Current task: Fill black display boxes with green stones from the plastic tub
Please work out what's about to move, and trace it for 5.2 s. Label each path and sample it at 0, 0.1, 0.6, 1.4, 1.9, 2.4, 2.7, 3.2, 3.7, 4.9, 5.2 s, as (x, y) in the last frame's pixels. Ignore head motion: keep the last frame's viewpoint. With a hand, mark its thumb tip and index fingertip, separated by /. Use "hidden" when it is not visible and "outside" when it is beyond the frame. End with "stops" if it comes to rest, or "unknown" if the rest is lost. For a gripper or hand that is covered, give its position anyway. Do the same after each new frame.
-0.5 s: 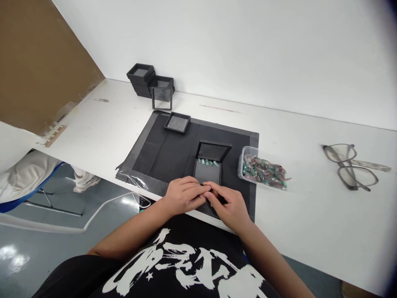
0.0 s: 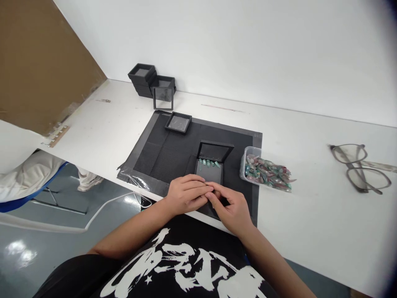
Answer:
green patterned stone: hidden hidden hidden hidden (214, 173) (209, 173) (207, 172) (203, 172) stops
left hand: (211, 193)/(213, 190) (210, 193)/(213, 191) (209, 193)/(215, 190) (206, 198)/(214, 190) outside/(224, 287) (229, 251)/(214, 234) (202, 190)/(202, 186) (199, 182)/(203, 167) (200, 182)/(204, 163) (206, 188)/(211, 166) (204, 188)/(205, 160)
right hand: (208, 193)/(203, 183) (208, 192)/(202, 183) (209, 193)/(204, 185) (211, 194)/(204, 189) (213, 180)/(210, 172) (206, 175)/(204, 167) (206, 175)/(205, 167) (207, 175)/(204, 170) (204, 173)/(205, 165) (211, 174)/(217, 164) (210, 174)/(216, 165)

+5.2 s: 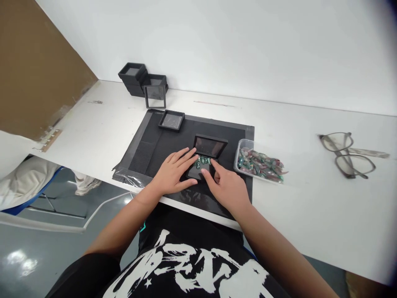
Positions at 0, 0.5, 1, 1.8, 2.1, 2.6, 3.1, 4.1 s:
green oval stone: hidden hidden hidden hidden hidden hidden (251, 158) (222, 176)
left hand: (198, 184)/(198, 156) (196, 177)/(195, 160) (193, 174)/(195, 163) (190, 171)/(196, 165) (205, 171)/(212, 170) (201, 177)/(207, 179) (196, 173)/(202, 176) (204, 182)/(209, 171)
right hand: (204, 170)/(210, 161) (206, 170)/(206, 161) (201, 174)/(198, 167) (226, 183)/(218, 173) (256, 168)/(253, 167) (246, 168)/(243, 167) (254, 163)/(247, 161) (221, 178)/(212, 179)

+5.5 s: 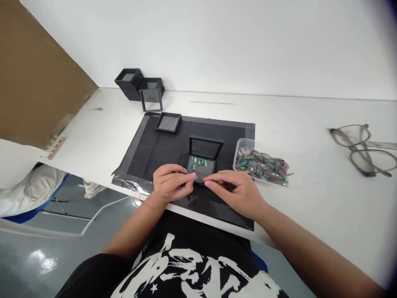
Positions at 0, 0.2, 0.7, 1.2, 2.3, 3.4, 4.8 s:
green oval stone: hidden hidden hidden (204, 180) (203, 179) (209, 173) (199, 179)
left hand: (189, 175)/(195, 175) (190, 177)/(193, 178) (190, 174)/(193, 173) (199, 184)/(202, 182) (201, 183)/(200, 181) (181, 178)/(181, 161) (195, 195)/(198, 164)
right hand: (206, 182)/(202, 184) (205, 184)/(201, 186) (204, 181)/(201, 181) (204, 184)/(202, 177) (204, 185)/(200, 175) (212, 175)/(206, 173) (201, 181)/(199, 179)

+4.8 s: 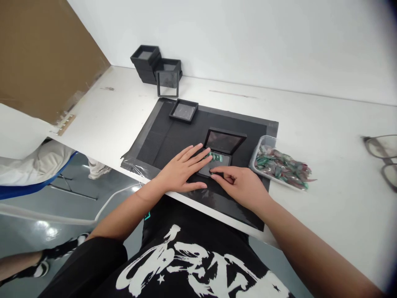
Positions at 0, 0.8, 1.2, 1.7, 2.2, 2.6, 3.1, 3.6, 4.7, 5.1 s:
green oval stone: (211, 172) (222, 180) (263, 186) (342, 211) (302, 188) (299, 183) (310, 170) (297, 168) (286, 161) (287, 160)
left hand: (207, 188)/(213, 157) (203, 187)/(211, 160) (204, 172)/(206, 149) (202, 172)/(209, 153) (209, 158)/(214, 152) (210, 156)/(210, 153) (203, 145)/(202, 146) (207, 146)/(204, 146) (211, 156)/(217, 147) (209, 158)/(217, 146)
right hand: (214, 174)/(211, 172) (223, 182)/(225, 185) (269, 185)/(263, 189) (358, 203)/(304, 217) (310, 181)/(282, 199) (303, 177)/(291, 194) (315, 168)/(304, 175) (303, 165)/(298, 183) (289, 159)/(289, 177) (291, 158)/(295, 182)

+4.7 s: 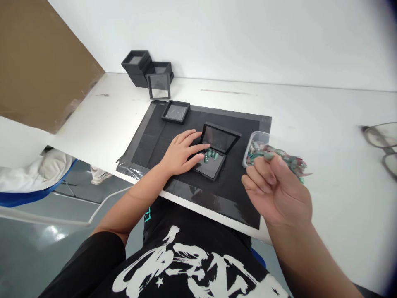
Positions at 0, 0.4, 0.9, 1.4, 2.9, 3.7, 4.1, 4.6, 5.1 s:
green oval stone: (270, 156) (271, 155) (262, 154) (253, 155) (244, 155) (237, 156) (215, 168) hidden hidden
left hand: (203, 155)/(209, 146) (201, 157)/(208, 145) (194, 154)/(195, 151) (198, 156)/(201, 149) (202, 162)/(208, 148) (199, 158)/(199, 135) (196, 154)/(199, 145) (195, 154)/(198, 157) (197, 161)/(196, 170)
right hand: (271, 154)/(275, 173) (273, 153)/(281, 177) (265, 154)/(270, 171) (257, 154)/(268, 176) (247, 155)/(260, 175) (239, 156)/(244, 167) (217, 168)/(219, 172) (216, 166)/(221, 171) (218, 168)/(224, 172)

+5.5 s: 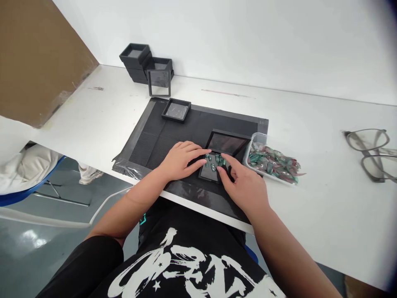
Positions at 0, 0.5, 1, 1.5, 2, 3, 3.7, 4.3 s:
green oval stone: hidden hidden hidden hidden hidden hidden (221, 168) (228, 163)
right hand: (220, 167)/(221, 156) (221, 166)/(220, 160) (221, 169)/(220, 169) (219, 170)/(220, 168) (220, 168)/(218, 165) (220, 168)/(225, 174) (224, 172)/(222, 167) (226, 166)/(223, 157)

